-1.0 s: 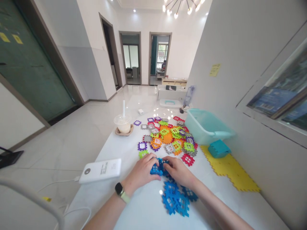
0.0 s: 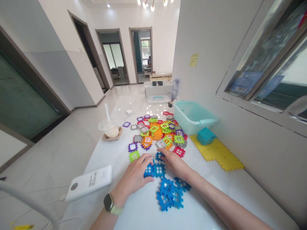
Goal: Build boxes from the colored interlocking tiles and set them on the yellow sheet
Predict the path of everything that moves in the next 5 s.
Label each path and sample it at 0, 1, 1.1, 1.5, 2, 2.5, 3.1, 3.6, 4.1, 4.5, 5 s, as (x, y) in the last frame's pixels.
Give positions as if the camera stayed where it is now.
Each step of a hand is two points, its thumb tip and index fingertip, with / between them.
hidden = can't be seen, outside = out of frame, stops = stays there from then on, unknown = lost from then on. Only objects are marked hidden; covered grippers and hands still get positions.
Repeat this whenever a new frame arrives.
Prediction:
blue tile box: (155, 170) (152, 167) (153, 167) (152, 167) (151, 163) (156, 169) (157, 171) (156, 171) (149, 163) (152, 161) (150, 161)
blue window tile: (182, 183) (182, 183) (182, 183) (182, 183) (182, 183) (178, 164) (162, 159) hidden hidden hidden hidden
blue window tile: (166, 187) (166, 187) (166, 187) (166, 187) (166, 187) (166, 187) (166, 187) (166, 187) (169, 192) (169, 161) (161, 164)
left hand: (152, 179)/(154, 165) (152, 178)/(153, 159) (152, 178)/(153, 160) (152, 177)/(153, 158) (151, 189)/(149, 149) (156, 188)/(155, 158) (158, 194)/(157, 155) (157, 191)/(156, 152) (147, 181)/(147, 149) (150, 173)/(151, 148) (151, 171)/(151, 163)
right hand: (163, 157)/(157, 150) (158, 178)/(153, 160) (158, 178)/(153, 161) (157, 178)/(155, 164) (183, 177)/(176, 163) (179, 172)/(172, 162) (159, 153)/(162, 162) (158, 153)/(158, 161) (173, 208)/(163, 193) (166, 161)/(169, 159) (160, 165)/(162, 164)

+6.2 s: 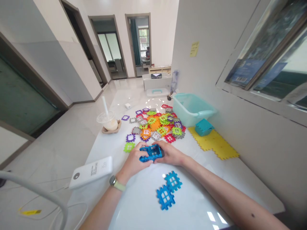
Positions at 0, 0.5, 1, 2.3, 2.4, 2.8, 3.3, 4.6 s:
blue window tile: (173, 181) (173, 181) (173, 181) (169, 153) (169, 148) (162, 153) (160, 152) (156, 153)
left hand: (151, 161)/(149, 162) (151, 152)/(151, 147) (152, 153)/(149, 152) (144, 163)/(148, 153) (148, 166)/(151, 149) (151, 166)/(153, 145) (151, 166)/(157, 151) (154, 159)/(153, 153)
right hand: (154, 165)/(151, 146) (156, 154)/(152, 137) (155, 149)/(152, 137) (172, 160)/(164, 148) (170, 155)/(164, 143) (162, 159)/(154, 148) (161, 161)/(154, 151) (158, 160)/(154, 152)

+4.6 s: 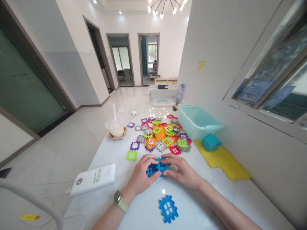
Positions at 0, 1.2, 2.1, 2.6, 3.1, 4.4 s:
blue tile box: (157, 168) (158, 168) (154, 166) (158, 163) (159, 168) (162, 173)
blue window tile: (168, 208) (168, 208) (169, 198) (171, 158) (169, 163) (167, 167)
left hand: (159, 172)/(159, 165) (160, 172)/(160, 167) (154, 186)/(157, 159) (162, 186)/(155, 159) (160, 177)/(156, 161) (165, 181)/(164, 165)
right hand: (163, 173)/(159, 164) (165, 169)/(162, 156) (176, 215)/(166, 194) (172, 164)/(169, 155) (171, 170)/(167, 158) (164, 161)/(161, 164)

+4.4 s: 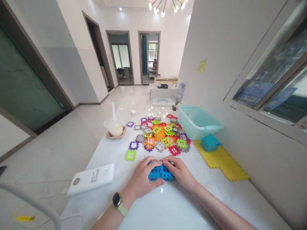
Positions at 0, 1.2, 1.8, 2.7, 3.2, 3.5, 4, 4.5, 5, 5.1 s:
blue tile box: (161, 172) (158, 166) (157, 168) (162, 171) (162, 173) (163, 179) (164, 182) (159, 181) (160, 181) (161, 174)
left hand: (164, 181)/(163, 164) (162, 170)/(153, 161) (161, 168)/(153, 162) (166, 177)/(161, 166) (146, 156)/(151, 150) (149, 163)/(157, 155) (149, 163)/(156, 150) (157, 205)/(152, 155) (163, 205)/(162, 158) (164, 193)/(158, 154)
right hand: (163, 160)/(160, 163) (163, 165)/(162, 158) (163, 165)/(160, 157) (167, 164)/(165, 164) (179, 151)/(168, 151) (174, 156)/(167, 163) (171, 164)/(163, 168) (167, 205)/(157, 157) (160, 203)/(153, 163) (159, 192)/(157, 156)

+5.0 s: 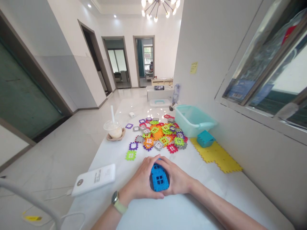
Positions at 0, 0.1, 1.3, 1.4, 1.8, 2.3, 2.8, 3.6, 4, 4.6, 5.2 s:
blue tile box: (159, 178) (160, 171) (215, 180) (239, 168) (230, 154) stops
orange tile with white center: (148, 143) (148, 143) (148, 143) (148, 143) (148, 143) (148, 143) (148, 143) (148, 143) (148, 143) (154, 140) (154, 155)
left hand: (163, 199)/(160, 156) (163, 188)/(156, 153) (157, 176)/(155, 159) (157, 175)/(156, 160) (158, 176)/(158, 165) (157, 168)/(159, 164) (158, 168)/(161, 167) (157, 164)/(160, 164) (156, 162)/(159, 163) (148, 154)/(147, 148) (156, 154)/(154, 147)
right hand: (160, 198)/(152, 161) (159, 188)/(155, 154) (221, 189)/(221, 176) (241, 176)/(247, 169) (233, 161)/(236, 156) (215, 161)/(213, 154) (212, 159)/(210, 153) (189, 157)/(186, 150) (170, 145)/(167, 138) (151, 141)/(151, 143) (158, 161)/(157, 162)

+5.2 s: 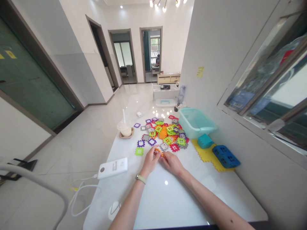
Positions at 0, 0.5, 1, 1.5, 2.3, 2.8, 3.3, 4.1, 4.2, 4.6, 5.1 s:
orange tile with white center: (159, 152) (156, 152) (161, 156) (161, 161) (164, 164) (162, 166) (162, 166) (167, 174) (163, 176) stops
orange tile with white center: hidden (173, 149) (168, 152) (168, 161) (158, 159) (159, 159) (160, 157) (158, 165) stops
orange tile with white center: hidden hidden hidden hidden (173, 142) (171, 161) (169, 163) (161, 158) (162, 160) stops
green window tile: hidden hidden (168, 140) (168, 140) (168, 140) (168, 140) (168, 140) (168, 140) (168, 140) (167, 140) (175, 148)
left hand: (160, 152)/(159, 146) (157, 152)/(156, 149) (160, 157)/(162, 151) (161, 166)/(164, 159) (160, 166)/(165, 158) (164, 171)/(163, 156) (166, 174)/(164, 159) (163, 164)/(163, 157) (163, 166)/(163, 159) (157, 162)/(161, 159) (161, 165)/(164, 160)
right hand: (161, 157)/(161, 158) (170, 148)/(172, 148) (168, 151)/(167, 146) (172, 165)/(167, 163) (170, 141)/(171, 140) (175, 158)/(172, 151) (169, 169)/(165, 165) (176, 165)/(170, 159) (178, 163)/(171, 158) (170, 146)/(167, 137) (174, 146)/(171, 144)

